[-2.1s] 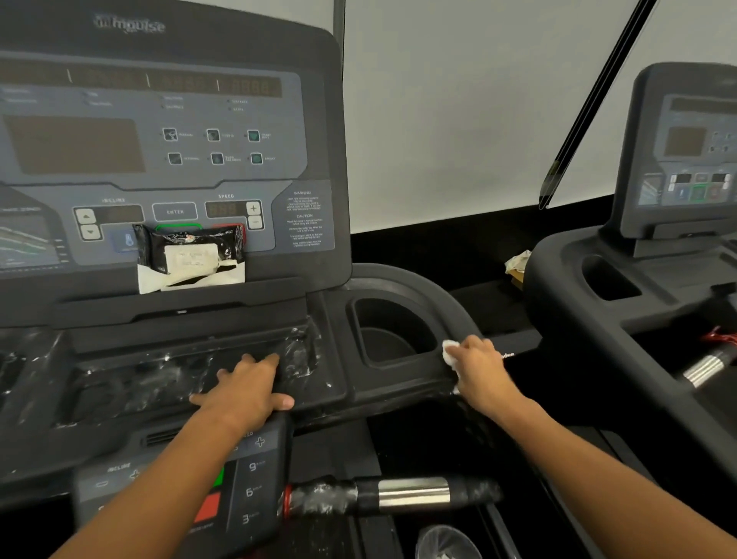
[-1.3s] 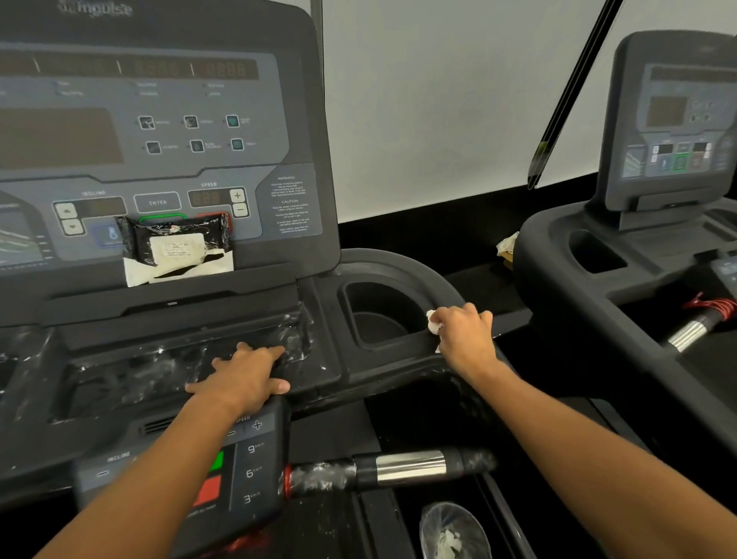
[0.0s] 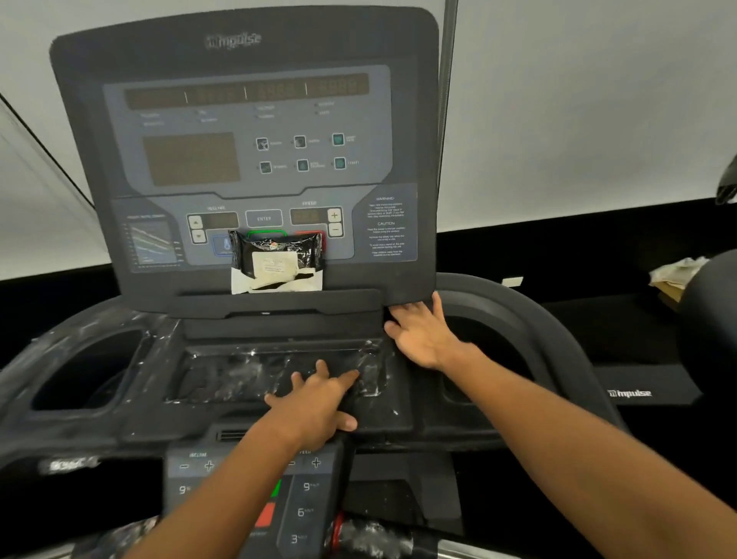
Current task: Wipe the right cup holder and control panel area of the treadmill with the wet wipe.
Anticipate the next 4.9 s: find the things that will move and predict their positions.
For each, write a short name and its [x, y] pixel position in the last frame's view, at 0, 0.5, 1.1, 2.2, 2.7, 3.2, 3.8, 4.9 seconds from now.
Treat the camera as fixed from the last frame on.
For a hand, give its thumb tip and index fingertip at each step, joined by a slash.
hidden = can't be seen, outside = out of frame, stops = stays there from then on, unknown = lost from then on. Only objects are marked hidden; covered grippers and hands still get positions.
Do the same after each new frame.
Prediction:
white wet wipe: hidden [409, 339] [370, 420] [482, 452] [402, 462] [380, 451] [502, 467] [654, 434]
left hand: [348, 420]/[355, 364] [328, 416]/[301, 390] [333, 420]/[334, 380] [340, 412]/[381, 385] [349, 405]/[393, 387] [338, 411]/[391, 391] [334, 410]/[392, 392] [416, 432]/[458, 390]
right hand: [391, 319]/[385, 300] [391, 369]/[407, 327] [336, 480]/[363, 415] [477, 407]/[478, 427] [426, 414]/[373, 413] [437, 421]/[387, 423] [591, 411]/[544, 428] [684, 473]/[642, 445]

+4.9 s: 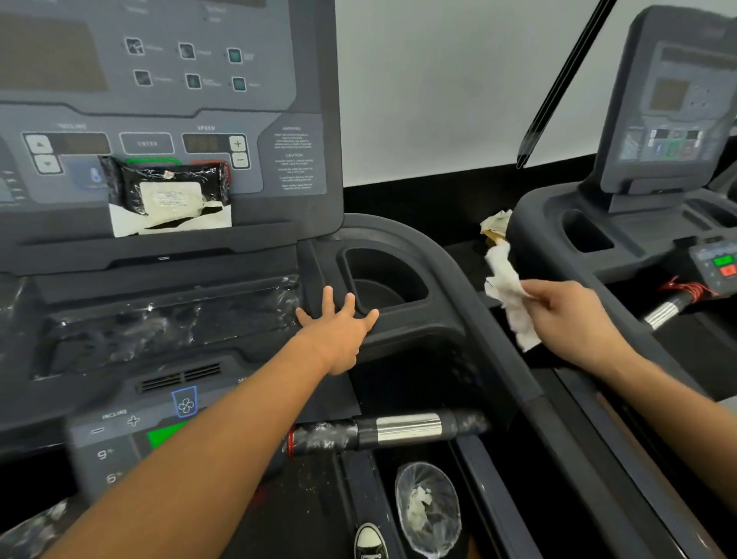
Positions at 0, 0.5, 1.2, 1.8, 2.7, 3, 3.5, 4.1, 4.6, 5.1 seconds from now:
white wet wipe: [510, 295] [436, 372] [468, 396] [439, 413] [441, 410] [454, 428] [444, 460] [344, 432] [448, 420] [353, 437]
left hand: [343, 346]/[373, 306] [341, 346]/[372, 308] [335, 344]/[352, 317] stops
right hand: [526, 314]/[504, 304] [454, 394]/[445, 386] [504, 435]/[483, 426] [469, 463]/[437, 393] [454, 444]/[443, 412] [435, 488]/[467, 420] [474, 443]/[480, 444] [359, 399]/[352, 410] [457, 389]/[453, 399] [365, 395]/[361, 408]

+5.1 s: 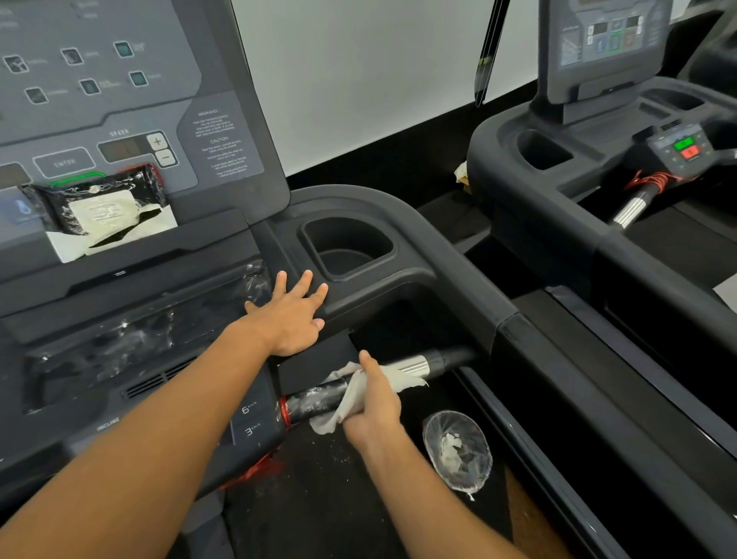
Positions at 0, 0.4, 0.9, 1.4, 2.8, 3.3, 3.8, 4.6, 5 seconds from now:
white wet wipe: [349, 395] [435, 361] [352, 396] [420, 414] [301, 396] [321, 416] [341, 391] [280, 370] [182, 421]
left hand: [317, 319]/[325, 284] [317, 323]/[325, 284] [319, 323]/[324, 284] [314, 322]/[319, 285] [317, 313]/[314, 284] [321, 310]/[316, 286] [302, 308]/[301, 281] [172, 332]/[185, 307] [114, 371]/[126, 340]
right hand: [350, 354]/[352, 369] [434, 331]/[435, 338] [368, 345]/[367, 367] [430, 370]/[418, 376] [346, 417]/[330, 404] [302, 440]/[302, 425] [357, 406]/[349, 380] [273, 381]/[269, 362] [135, 485]/[154, 399]

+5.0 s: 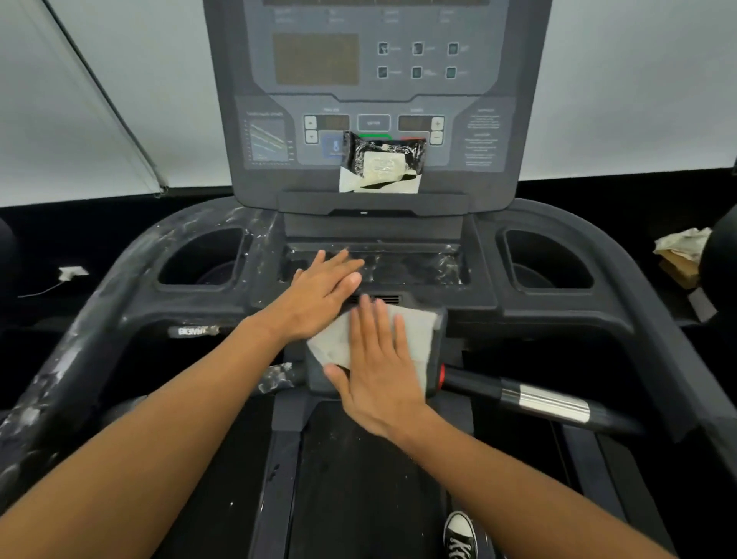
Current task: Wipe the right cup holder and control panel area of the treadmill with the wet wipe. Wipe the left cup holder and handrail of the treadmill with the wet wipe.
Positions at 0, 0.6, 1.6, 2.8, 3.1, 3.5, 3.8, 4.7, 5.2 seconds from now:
white wet wipe: [374, 337] [379, 298] [371, 352] [422, 246] [422, 248] [334, 249] [313, 248] [390, 233] [333, 243]
left hand: [356, 278]/[361, 261] [266, 325]/[264, 286] [281, 310]/[277, 304] [306, 272]/[286, 250] [296, 285]/[276, 247] [296, 287]/[275, 240] [295, 288]/[269, 230] stops
right hand: [333, 362]/[362, 311] [380, 308]/[395, 287] [340, 373]/[355, 322] [445, 260]/[450, 230] [435, 290]/[424, 254] [340, 279]/[323, 255] [329, 280]/[315, 255] [386, 268]/[368, 236] [339, 277]/[318, 252]

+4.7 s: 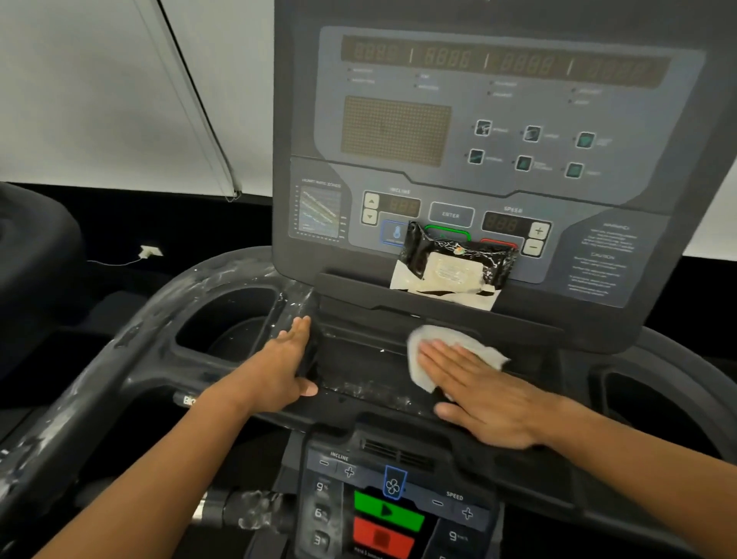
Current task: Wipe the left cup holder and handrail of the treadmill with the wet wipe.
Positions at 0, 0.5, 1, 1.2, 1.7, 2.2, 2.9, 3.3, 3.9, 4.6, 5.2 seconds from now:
white wet wipe: [443, 352] [370, 343] hidden hidden hidden hidden [330, 373] [295, 361] [316, 334] [507, 391] [403, 385]
right hand: [427, 401]/[414, 346] [367, 393]/[350, 349] unknown

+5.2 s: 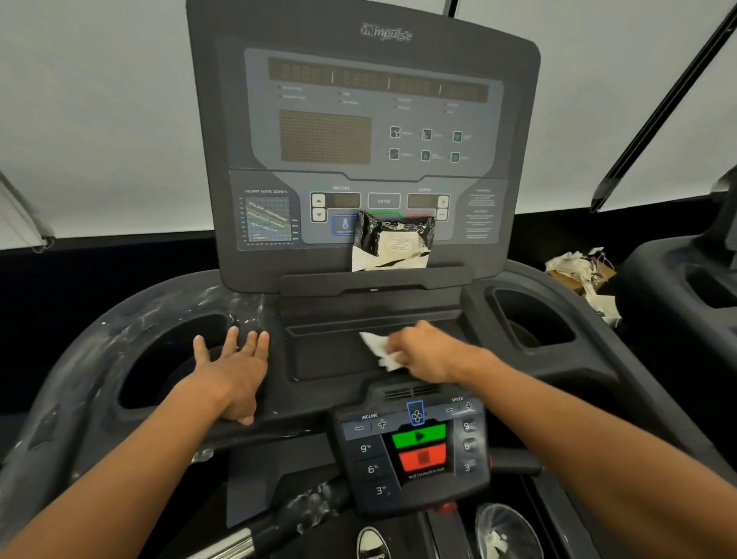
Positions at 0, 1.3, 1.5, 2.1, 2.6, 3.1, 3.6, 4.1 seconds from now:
white wet wipe: [381, 349] [283, 348] [283, 330] [227, 437] [208, 456] [173, 469] [136, 482] hidden
left hand: [241, 417]/[260, 330] [245, 419]/[248, 341] [246, 416]/[244, 336] [196, 418]/[187, 360] [111, 452]/[120, 384] [78, 494]/[89, 408] [61, 506]/[64, 411] [46, 516]/[68, 416]
right hand: [399, 361]/[388, 360] [301, 355]/[290, 354] [304, 342]/[287, 325] [258, 449]/[246, 446] [263, 437]/[268, 438] [305, 425]/[308, 428] [166, 463]/[175, 454] [267, 445]/[264, 449]

